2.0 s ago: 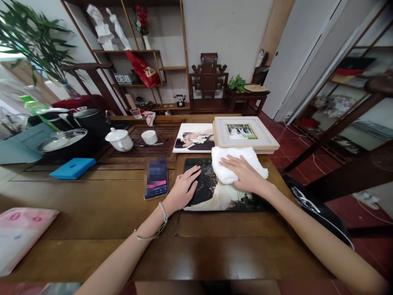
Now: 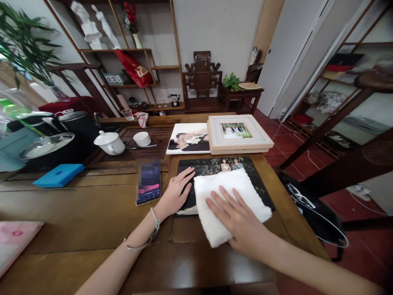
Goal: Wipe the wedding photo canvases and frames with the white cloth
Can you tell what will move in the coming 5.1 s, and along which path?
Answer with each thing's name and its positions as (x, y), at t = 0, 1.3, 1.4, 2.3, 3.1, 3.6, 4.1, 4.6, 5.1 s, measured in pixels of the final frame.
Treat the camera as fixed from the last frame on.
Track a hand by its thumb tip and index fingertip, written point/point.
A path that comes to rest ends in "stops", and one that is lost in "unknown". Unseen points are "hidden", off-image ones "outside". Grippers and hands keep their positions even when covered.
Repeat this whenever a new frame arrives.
white cloth: (230, 205) (256, 172) (249, 174) (252, 202) (214, 169) (221, 167) (223, 208) (225, 176) (230, 178)
right hand: (233, 232)/(207, 201) (248, 187)/(237, 166) (239, 192)/(227, 169) (243, 224)/(227, 194) (203, 166)/(199, 163) (219, 173)/(209, 160) (220, 238)/(199, 205) (215, 196)/(204, 173) (230, 199)/(211, 176)

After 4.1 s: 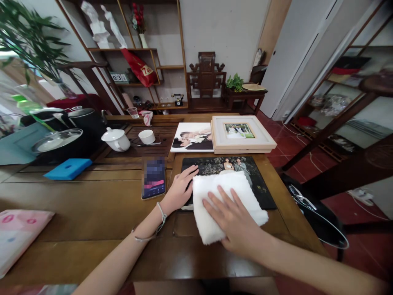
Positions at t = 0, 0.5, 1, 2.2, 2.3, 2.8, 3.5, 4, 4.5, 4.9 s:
white cloth: (226, 205) (228, 174) (233, 177) (257, 195) (246, 203) (246, 166) (219, 195) (251, 196) (249, 196) (215, 200)
right hand: (222, 233)/(202, 201) (218, 193)/(208, 171) (233, 197)/(214, 174) (251, 217)/(232, 190) (242, 228)/(221, 198) (242, 181)/(228, 163) (204, 211)/(199, 186) (245, 219)/(229, 190) (237, 217)/(227, 188) (197, 216)/(195, 190)

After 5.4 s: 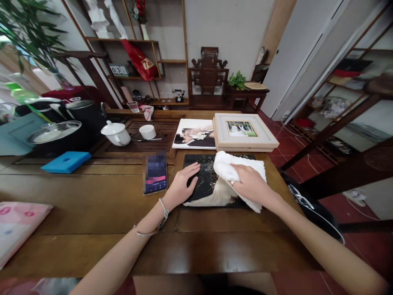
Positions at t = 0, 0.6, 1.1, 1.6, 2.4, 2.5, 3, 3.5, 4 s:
white cloth: (241, 175) (222, 162) (224, 165) (229, 185) (226, 168) (224, 165) (265, 191) (252, 166) (258, 199)
right hand: (234, 180)/(225, 172) (219, 170)/(211, 157) (219, 182)/(207, 163) (228, 207)/(209, 184) (221, 186)/(208, 166) (224, 184)/(208, 166) (268, 216)/(243, 188) (255, 181)/(235, 163) (262, 225)/(236, 196)

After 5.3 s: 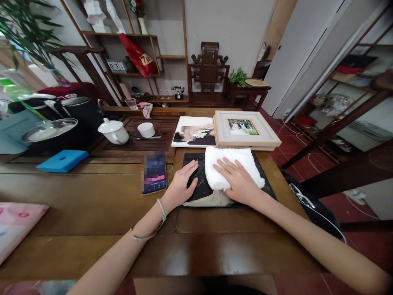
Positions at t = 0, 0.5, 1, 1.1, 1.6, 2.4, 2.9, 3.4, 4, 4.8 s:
white cloth: (232, 169) (234, 197) (226, 178) (221, 189) (230, 178) (238, 164) (253, 196) (257, 163) (258, 183) (258, 170)
right hand: (229, 187)/(214, 166) (231, 223)/(211, 193) (210, 193)/(208, 169) (204, 201)/(201, 179) (223, 194)/(213, 176) (234, 175)/(224, 159) (261, 221)/(232, 196) (263, 179)/(246, 163) (264, 202)/(241, 180) (255, 186)/(240, 166)

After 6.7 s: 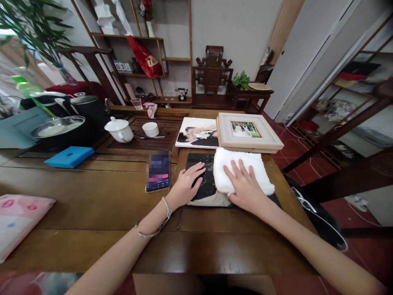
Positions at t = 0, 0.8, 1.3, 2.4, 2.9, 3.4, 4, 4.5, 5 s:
white cloth: (241, 172) (221, 199) (245, 181) (241, 204) (238, 171) (260, 177) (241, 203) (262, 171) (265, 184)
right hand: (229, 192)/(223, 168) (199, 215)/(198, 189) (237, 189)/(227, 170) (249, 230)/(218, 199) (235, 190)/(218, 168) (270, 196)/(248, 175) (251, 230)/(222, 201) (269, 187)/(250, 165) (274, 207)/(249, 183)

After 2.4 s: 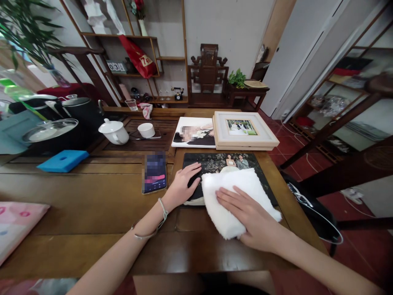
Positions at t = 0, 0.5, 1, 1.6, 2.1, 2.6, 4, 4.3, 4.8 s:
white cloth: (238, 202) (234, 169) (256, 175) (238, 201) (258, 168) (260, 181) (243, 188) (235, 164) (238, 191)
right hand: (245, 227)/(215, 198) (232, 188)/(215, 167) (266, 193)/(244, 173) (248, 227)/(219, 200) (265, 184)/(246, 163) (270, 203)/(245, 181) (248, 210)/(223, 187) (232, 182)/(218, 164) (229, 214)/(215, 190)

